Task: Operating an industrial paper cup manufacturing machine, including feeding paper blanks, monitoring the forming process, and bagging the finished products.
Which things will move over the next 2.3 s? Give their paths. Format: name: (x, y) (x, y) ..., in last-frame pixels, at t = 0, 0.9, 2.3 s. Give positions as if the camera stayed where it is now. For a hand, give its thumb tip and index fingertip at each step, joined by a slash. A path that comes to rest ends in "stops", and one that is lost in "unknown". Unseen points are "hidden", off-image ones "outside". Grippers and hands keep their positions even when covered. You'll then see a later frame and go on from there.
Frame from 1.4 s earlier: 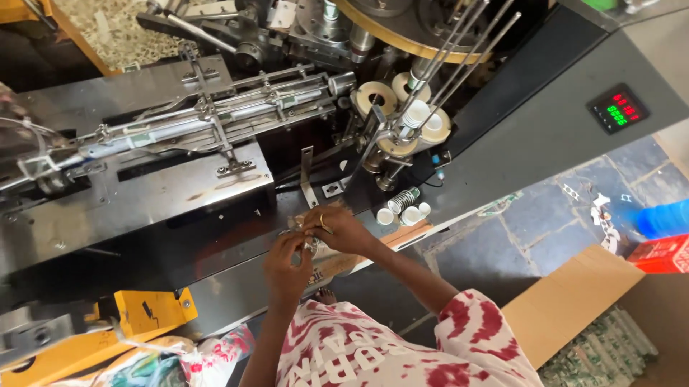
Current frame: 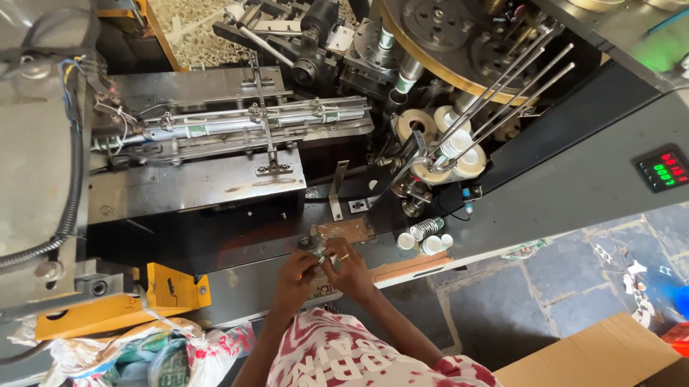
clear plastic sleeve bag with green print: (320, 263) (324, 270) (346, 251)
left hand: (313, 268)/(314, 259) (320, 256)/(320, 255) (329, 241)/(344, 244)
right hand: (325, 259)/(328, 250) (326, 265)/(327, 264) (358, 288)/(372, 235)

